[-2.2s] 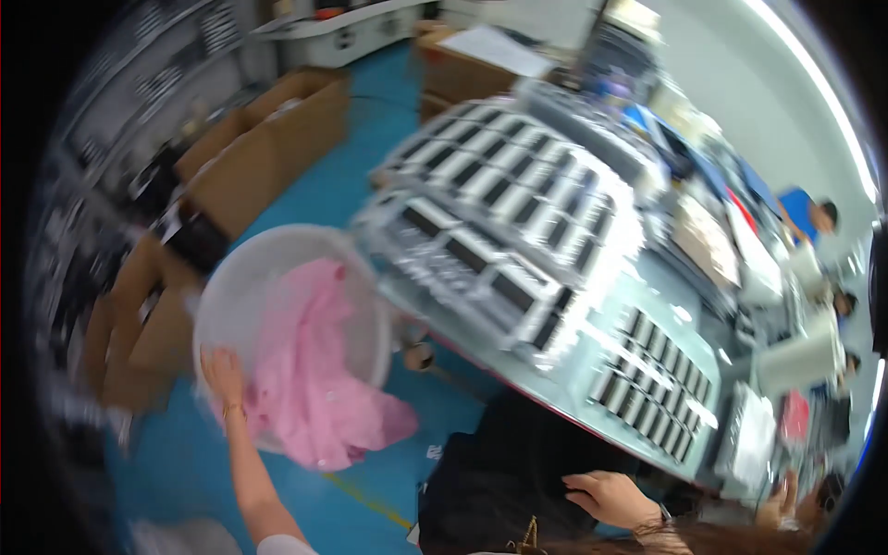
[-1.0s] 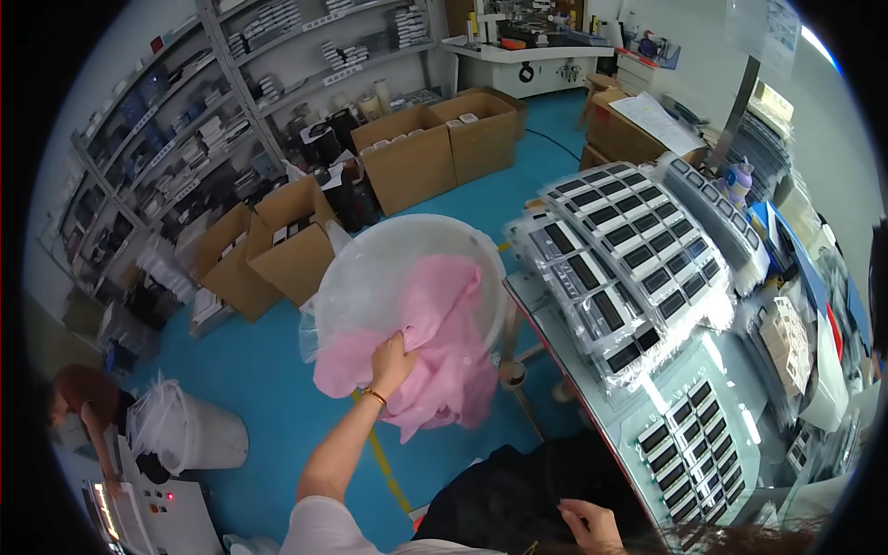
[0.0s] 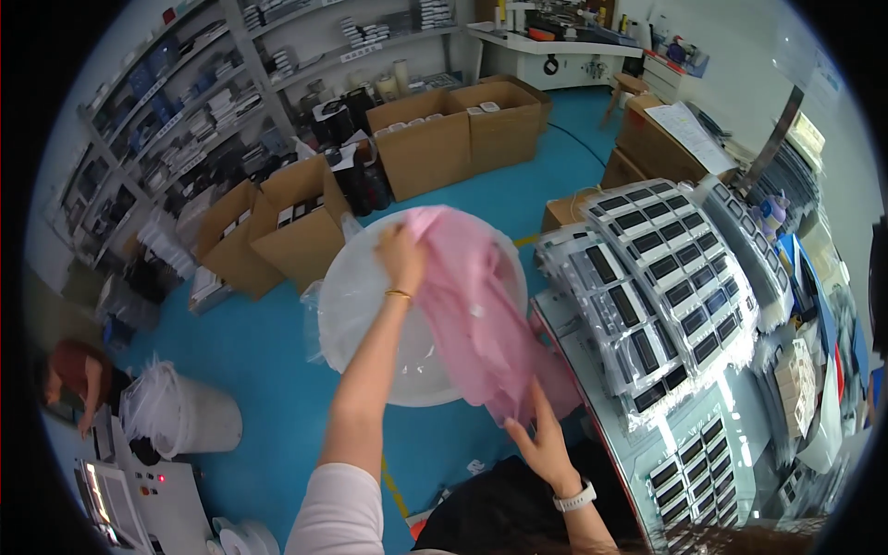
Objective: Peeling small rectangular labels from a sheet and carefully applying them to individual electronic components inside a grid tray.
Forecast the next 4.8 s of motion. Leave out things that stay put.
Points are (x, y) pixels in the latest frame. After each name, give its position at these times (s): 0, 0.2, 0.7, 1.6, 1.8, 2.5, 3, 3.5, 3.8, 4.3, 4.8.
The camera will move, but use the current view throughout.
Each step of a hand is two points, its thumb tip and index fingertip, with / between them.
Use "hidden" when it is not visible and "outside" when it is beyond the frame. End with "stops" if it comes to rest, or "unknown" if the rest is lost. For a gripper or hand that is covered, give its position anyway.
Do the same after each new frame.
pink cloth garment: (479, 316) (455, 333) (478, 334) (535, 381) stops
clear sheet with a grid of black components: (694, 483) (694, 483) (694, 483) (696, 496) (704, 496) (708, 496) (678, 486) (680, 492) (678, 494) stops
small black rectangular component: hidden hidden hidden (720, 484) (721, 486) (744, 458) (708, 469) (707, 470) (707, 473) (706, 478) (702, 479)
left hand: (411, 244)/(407, 231) (399, 311)/(382, 294) (485, 306)/(484, 287) (582, 460)/(589, 460) (598, 460)/(603, 460) (638, 375)/(678, 392) (654, 422)/(656, 413) (642, 430)/(651, 418) (643, 442)/(654, 423) (642, 454)/(658, 428) (634, 454)/(660, 422)
right hand: (510, 425)/(537, 381) (517, 460)/(535, 432) (530, 499)/(534, 485) (627, 472)/(632, 457) (638, 466)/(641, 460) (803, 506)/(800, 506) (709, 543)/(710, 534) outside/(698, 543) outside/(699, 546) stops

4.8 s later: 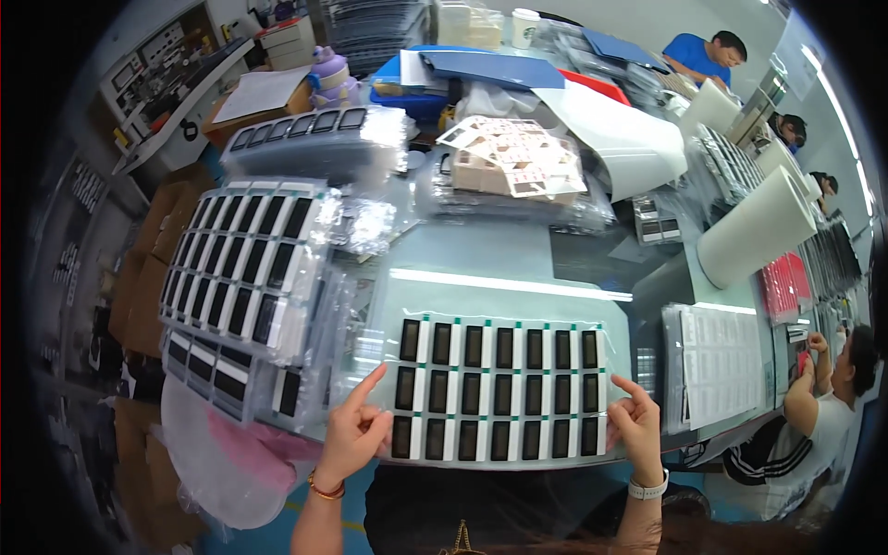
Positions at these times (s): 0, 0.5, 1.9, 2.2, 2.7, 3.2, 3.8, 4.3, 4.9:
small black rectangular component: (504, 348) (493, 353) (502, 353) (502, 353) (503, 356) (506, 353) (574, 351) (619, 103) (619, 103)
left hand: (385, 415)/(380, 366) (372, 418)/(372, 381) (484, 320)/(477, 322) (490, 326)/(483, 329) (491, 332)/(483, 336) (490, 318)/(483, 323) (445, 301)/(435, 307) stops
right hand: (612, 407)/(611, 379) (607, 413)/(613, 376) (539, 328)/(542, 328) (539, 332)/(543, 331) (523, 350)/(510, 340) (519, 363)/(509, 358) (587, 339)/(582, 338) (629, 154)/(611, 152) (641, 277)/(626, 273)

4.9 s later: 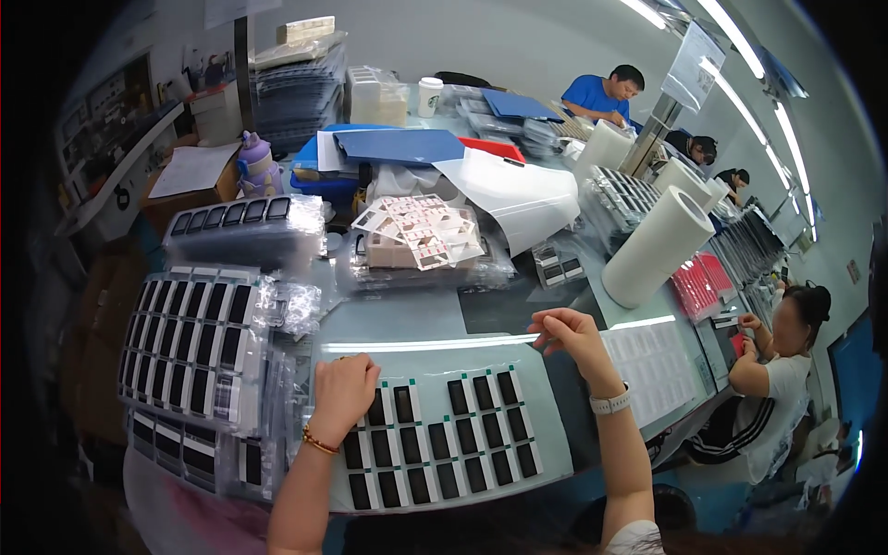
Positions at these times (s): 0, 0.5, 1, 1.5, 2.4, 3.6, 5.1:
small clear bag of black components: (558, 264) (558, 264) (558, 264) (558, 264) (558, 264) (558, 264) (589, 483)
left hand: (377, 367)/(368, 373) (373, 372)/(363, 377) (349, 373)/(337, 380) (334, 365)/(323, 375) (327, 435)/(315, 408) (334, 452)/(333, 446) (522, 522)/(533, 510)
right hand: (546, 317)/(533, 316) (520, 352)/(516, 348) (519, 366)/(529, 368) (517, 358)/(521, 362) (521, 361)/(517, 350) (537, 275)/(547, 270) (592, 491)/(593, 472)

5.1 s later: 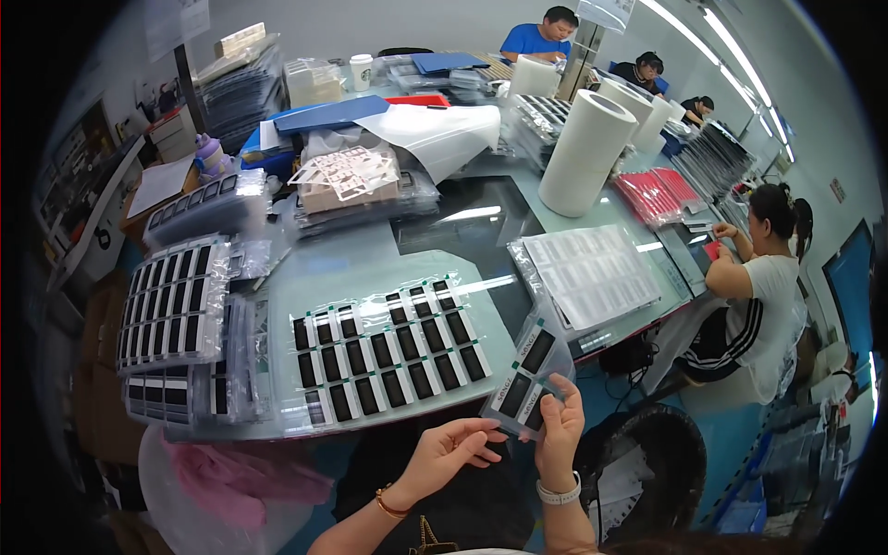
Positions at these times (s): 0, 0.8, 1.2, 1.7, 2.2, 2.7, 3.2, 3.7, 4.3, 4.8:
small clear bag of black components: (529, 375) (489, 375) (535, 365) (503, 379) (504, 386) (510, 392) (514, 412) (502, 395) (503, 377) (517, 385)
small black component with white edge: (516, 395) (496, 403) (519, 392) hidden hidden hidden hidden (491, 405) (496, 395) (515, 404)
left hand: (478, 434)/(492, 423) (465, 393)/(468, 401) (514, 433)/(502, 391) (485, 413)/(489, 398) (491, 413)/(493, 394) (493, 414)/(499, 403) (489, 415)/(492, 411) (451, 400)/(461, 405) (462, 407)/(471, 412) (487, 417)/(491, 419)
right hand: (551, 395)/(552, 377) (509, 426)/(512, 415) (506, 418)/(509, 410) (499, 409)/(503, 394) (504, 408)/(506, 398) (505, 414)/(509, 408) (505, 418)/(509, 415) (538, 392)/(538, 394) (574, 367)/(573, 369) (525, 411)/(529, 392)

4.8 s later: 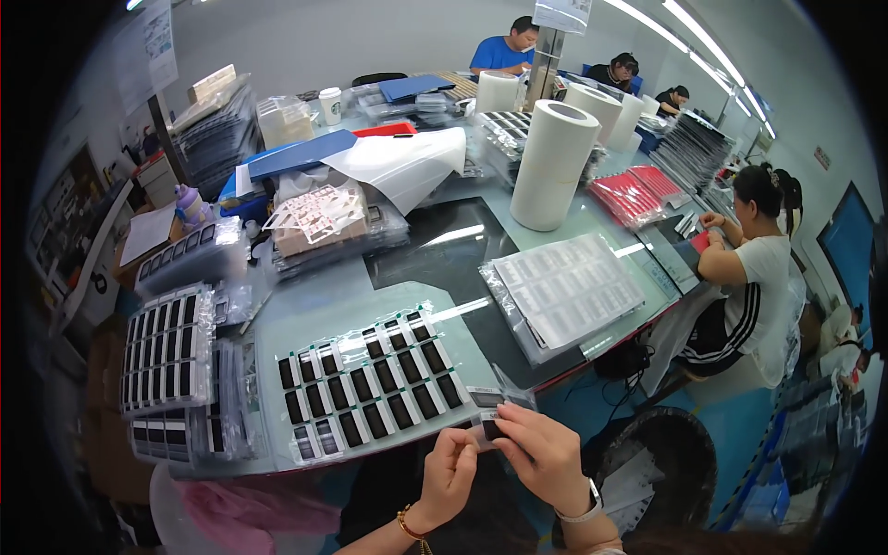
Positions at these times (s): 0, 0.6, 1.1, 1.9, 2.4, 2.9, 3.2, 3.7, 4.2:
small clear bag of black components: (495, 409) (482, 427) (483, 408) (489, 211) (485, 233) stops
small black component with white edge: (493, 429) (496, 434) (563, 401) (544, 366) (466, 414) (421, 437) (390, 418) (366, 353) (366, 358)
left hand: (468, 443)/(472, 444) (483, 442)/(485, 446) (437, 418)/(452, 425) (492, 253)/(492, 210) (473, 431)/(470, 384) (410, 449)/(444, 430) (384, 434)/(417, 414) (352, 403)/(346, 388) (371, 413)/(362, 388)
right hand: (502, 436)/(503, 417) (504, 431)/(503, 427) (579, 375)/(549, 384) (567, 353)/(551, 365) (479, 408)/(473, 427) (424, 403)/(414, 396) (377, 387)/(382, 387) (363, 332)/(374, 330) (365, 339)/(375, 337)

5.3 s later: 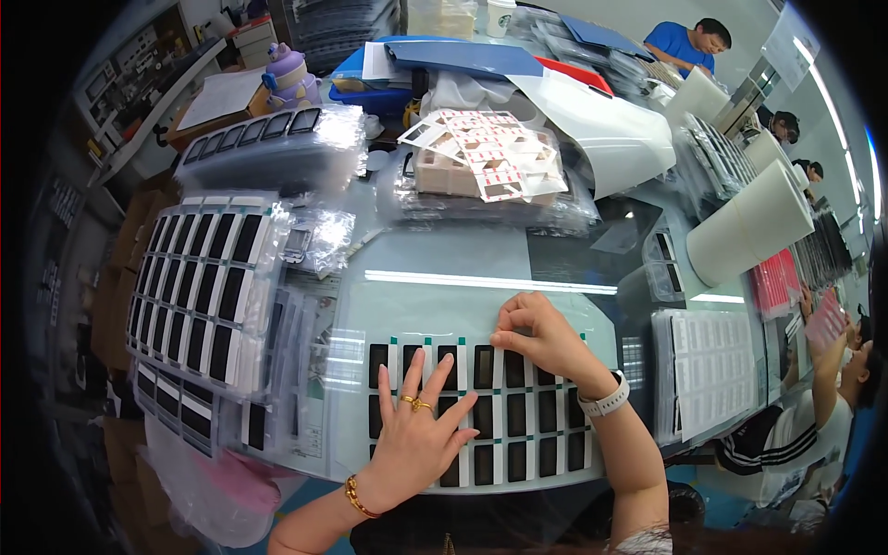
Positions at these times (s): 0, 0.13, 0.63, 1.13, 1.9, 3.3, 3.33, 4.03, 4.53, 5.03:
white label sheet with red print: (513, 158) (513, 158) (513, 158) (513, 158) (513, 158) (498, 155) (498, 154) (483, 144) (477, 519) (530, 535)
left hand: (470, 436)/(472, 400) (470, 436)/(472, 400) (472, 432)/(480, 395) (472, 430)/(479, 394) (470, 429)/(475, 394) (382, 420)/(379, 400) (382, 418)/(378, 398) (388, 427)/(383, 404) (357, 382)/(448, 373) (522, 510)/(526, 505)
right hand: (491, 344)/(500, 341) (490, 344)/(499, 341) (490, 343)/(500, 340) (489, 343)/(499, 339) (487, 343)/(498, 337) (525, 216)/(525, 180) (520, 206)/(518, 173) (529, 163)/(531, 152) (576, 499)/(577, 515) (559, 538)/(587, 503)

